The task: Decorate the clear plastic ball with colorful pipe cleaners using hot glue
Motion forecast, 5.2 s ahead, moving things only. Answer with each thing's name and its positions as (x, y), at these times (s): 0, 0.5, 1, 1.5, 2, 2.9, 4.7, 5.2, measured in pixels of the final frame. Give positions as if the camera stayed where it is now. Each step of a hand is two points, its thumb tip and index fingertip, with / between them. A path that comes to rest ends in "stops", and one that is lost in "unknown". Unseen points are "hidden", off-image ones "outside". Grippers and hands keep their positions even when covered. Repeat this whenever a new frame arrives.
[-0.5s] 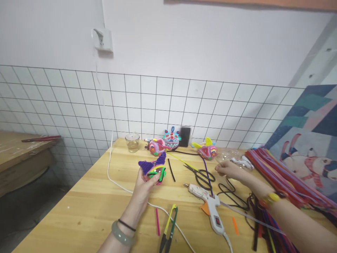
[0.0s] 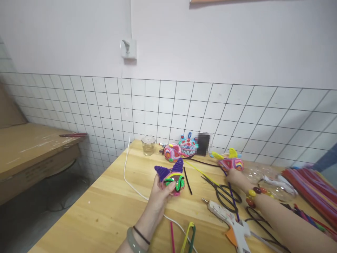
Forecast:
decorated plastic ball with purple ears: (173, 182) (174, 183) (174, 183) (177, 186) (163, 174) (162, 174) (166, 177) (169, 181)
purple pipe cleaner: (232, 193) (234, 180) (251, 167) (201, 196) (239, 173) (246, 194) (251, 195) (251, 195)
left hand: (177, 181)/(169, 170) (177, 182)/(171, 173) (176, 183)/(170, 173) (180, 187)/(174, 174) (161, 171)/(161, 167) (166, 174)/(159, 167) (162, 172)/(165, 169) (155, 169)/(166, 169)
right hand: (222, 177)/(224, 174) (231, 164)/(232, 162) (259, 158)/(254, 154) (211, 206)/(203, 200) (230, 176)/(226, 173) (217, 175)/(213, 174) outside unknown

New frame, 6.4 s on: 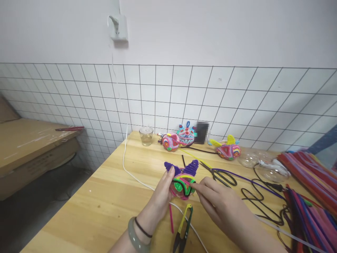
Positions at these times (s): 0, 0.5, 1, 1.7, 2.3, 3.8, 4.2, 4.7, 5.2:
decorated plastic ball with purple ears: (183, 184) (183, 186) (181, 183) (182, 182) (182, 183) (187, 196) (187, 191) (184, 184) (174, 177)
long pink pipe cleaner: (191, 183) (189, 182) (188, 185) (186, 186) (185, 189) (251, 211) (252, 210) (279, 230) (224, 231)
left hand: (174, 167)/(183, 166) (185, 176)/(185, 172) (182, 174)/(184, 172) (182, 173)/(182, 169) (183, 174)/(183, 172) (191, 185)/(192, 183) (183, 173)/(191, 179) (184, 175)/(185, 173) (174, 171)/(173, 166)
right hand: (200, 193)/(189, 188) (202, 190)/(187, 186) (197, 191)/(187, 190) (194, 192)/(186, 193) (193, 195)/(187, 199) (201, 203)/(194, 207) (202, 199)/(193, 202) (212, 215)/(203, 222) unknown

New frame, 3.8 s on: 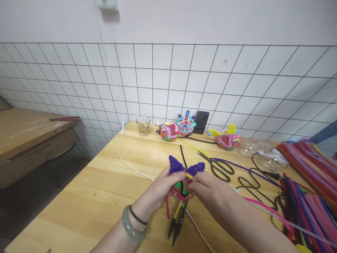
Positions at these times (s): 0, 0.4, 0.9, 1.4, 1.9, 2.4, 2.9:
decorated plastic ball with purple ears: (183, 186) (183, 181) (181, 174) (170, 166) (167, 161) (173, 162) (171, 161)
long pink pipe cleaner: (249, 200) (250, 199) (278, 220) (220, 218) (181, 217) (194, 231) (194, 231)
white hot glue gun: (232, 191) (232, 191) (232, 191) (232, 191) (232, 191) (229, 195) (244, 182)
left hand: (188, 175)/(189, 173) (180, 163)/(188, 168) (180, 165)/(182, 163) (170, 161)/(169, 156) (165, 154)/(166, 151) (178, 165)/(172, 154) (178, 165)/(169, 151)
right hand: (198, 192)/(189, 196) (199, 188)/(189, 191) (208, 204)/(198, 210) unknown

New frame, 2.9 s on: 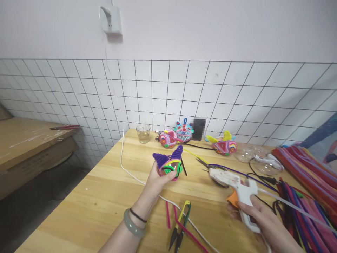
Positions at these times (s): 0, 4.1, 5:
decorated plastic ball with purple ears: (171, 167) (177, 173) (177, 173)
white hot glue gun: (238, 186) (228, 186) (228, 187)
left hand: (177, 171)/(168, 158) (186, 181)/(175, 160) (186, 181)/(176, 160)
right hand: (234, 200)/(231, 202) (215, 212)/(218, 220) (216, 212)/(213, 205)

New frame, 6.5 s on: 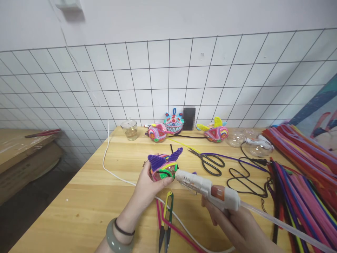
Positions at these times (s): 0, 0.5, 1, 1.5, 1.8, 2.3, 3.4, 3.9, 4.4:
decorated plastic ball with purple ears: (164, 169) (164, 169) (163, 168) (163, 168) (160, 165) (144, 159) (155, 164) (161, 171) (160, 168)
long pink pipe cleaner: (184, 235) (184, 235) (184, 235) (184, 235) (184, 235) (184, 235) (175, 213) (175, 177) (183, 172)
white hot glue gun: (213, 192) (213, 192) (213, 192) (214, 191) (218, 180) (206, 180) (184, 181) stops
left hand: (172, 177)/(163, 156) (173, 178)/(164, 156) (171, 176)/(162, 158) (170, 175)/(162, 158) (164, 169)/(158, 157) (149, 158)/(142, 154) (156, 166)/(152, 154) (164, 177)/(161, 156) (162, 172)/(159, 156)
right hand: (208, 208)/(207, 211) (208, 208)/(208, 214) (208, 205)/(209, 212) (208, 205)/(212, 216) (211, 191)/(211, 213) (199, 183)/(207, 197) (179, 215)/(174, 222) (188, 186)/(172, 177) (193, 176)/(183, 178)

